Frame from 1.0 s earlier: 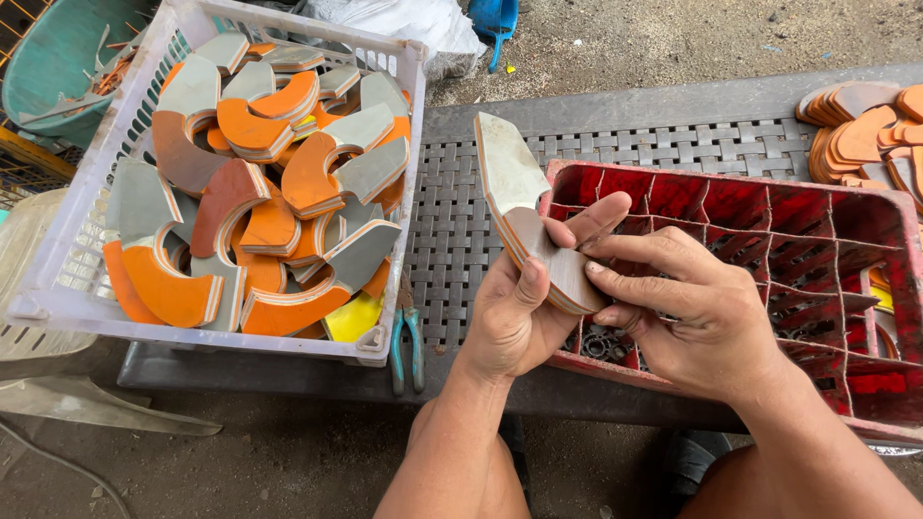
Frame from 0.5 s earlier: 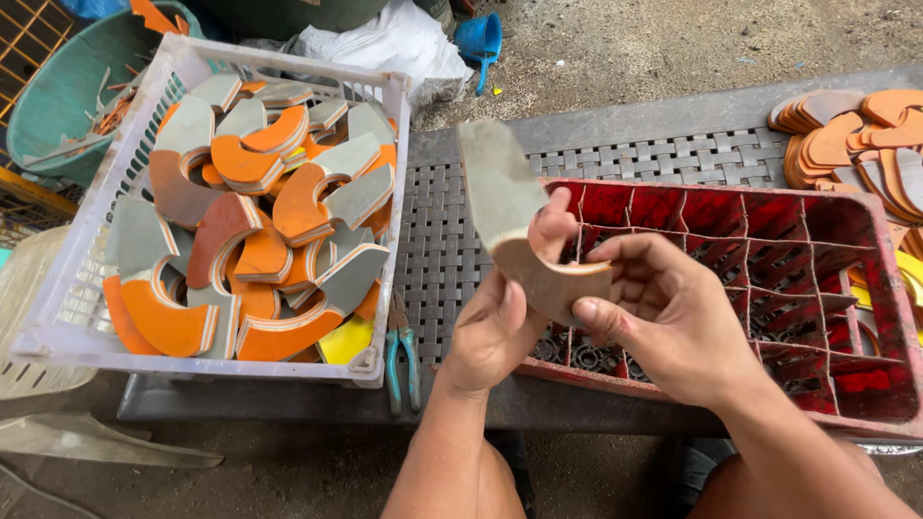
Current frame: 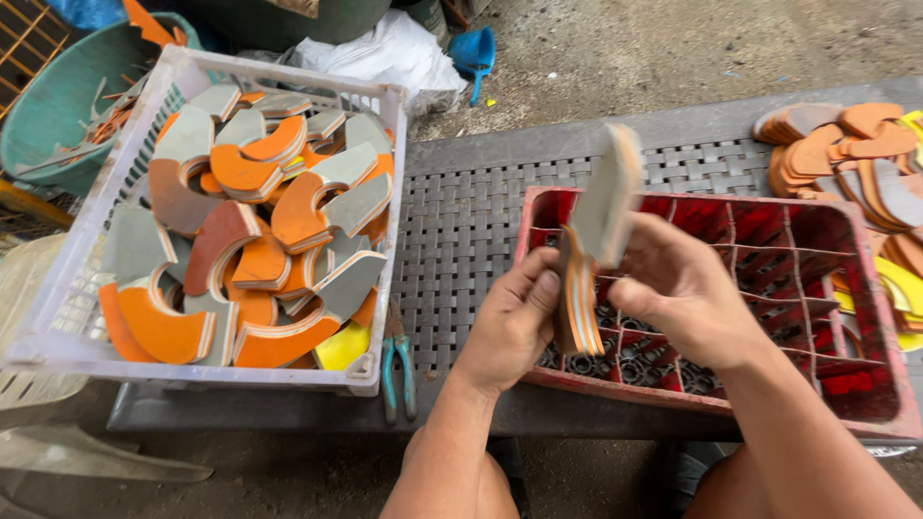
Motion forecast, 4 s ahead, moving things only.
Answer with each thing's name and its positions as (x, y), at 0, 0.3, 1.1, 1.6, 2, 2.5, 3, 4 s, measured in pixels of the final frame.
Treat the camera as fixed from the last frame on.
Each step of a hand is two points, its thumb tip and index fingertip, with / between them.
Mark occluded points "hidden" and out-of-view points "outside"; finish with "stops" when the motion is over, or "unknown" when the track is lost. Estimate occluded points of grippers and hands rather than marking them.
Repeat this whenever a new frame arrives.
gray and brown curved layered piece: (588, 248) (623, 252) (609, 266) (636, 287) (637, 289) (647, 301) (641, 260) (577, 240)
left hand: (547, 269)/(578, 261) (593, 285)/(607, 265) (552, 253)/(609, 257) (623, 296)/(644, 327) (606, 287)/(635, 313) (603, 283)/(645, 320) (549, 274)/(605, 298) (520, 268)/(555, 281)
right hand: (610, 302)/(593, 233) (610, 273)/(597, 248) (600, 286)/(584, 250) (729, 211)/(592, 242) (708, 231)/(607, 257) (725, 233)/(613, 280) (721, 192)/(680, 214) (570, 285)/(558, 257)

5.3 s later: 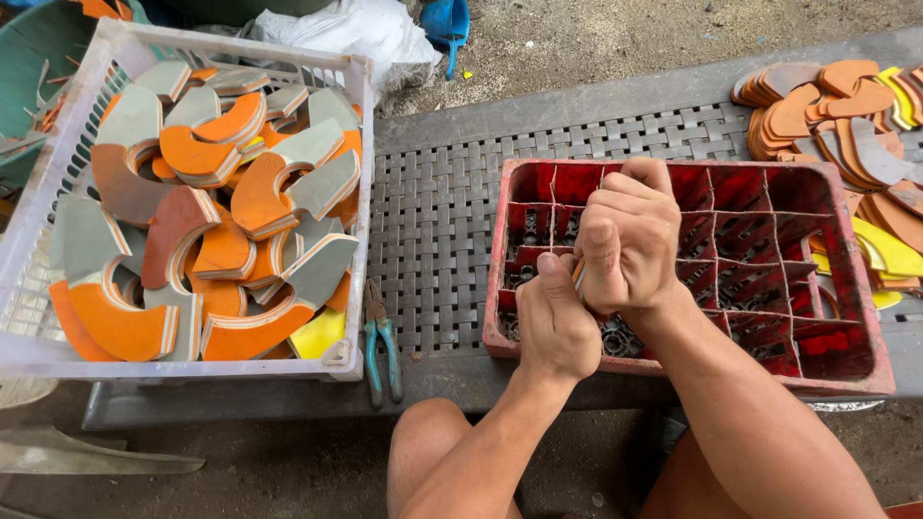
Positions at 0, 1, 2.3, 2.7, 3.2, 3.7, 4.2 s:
gray and brown curved layered piece: (581, 271) (651, 267) (492, 220) (78, 144) (86, 226) (87, 266) (87, 266)
left hand: (544, 257)/(597, 297) (577, 252)/(646, 303) (478, 243)/(476, 245) (113, 155)/(17, 155) (92, 252)/(20, 228) (253, 238)/(250, 261) (527, 368)/(519, 368)
right hand: (587, 214)/(595, 255) (754, 156)/(644, 219) (743, 180)/(691, 190) (749, 202)/(739, 230) (743, 209)/(747, 230) (877, 221)/(884, 212) (891, 284)/outside

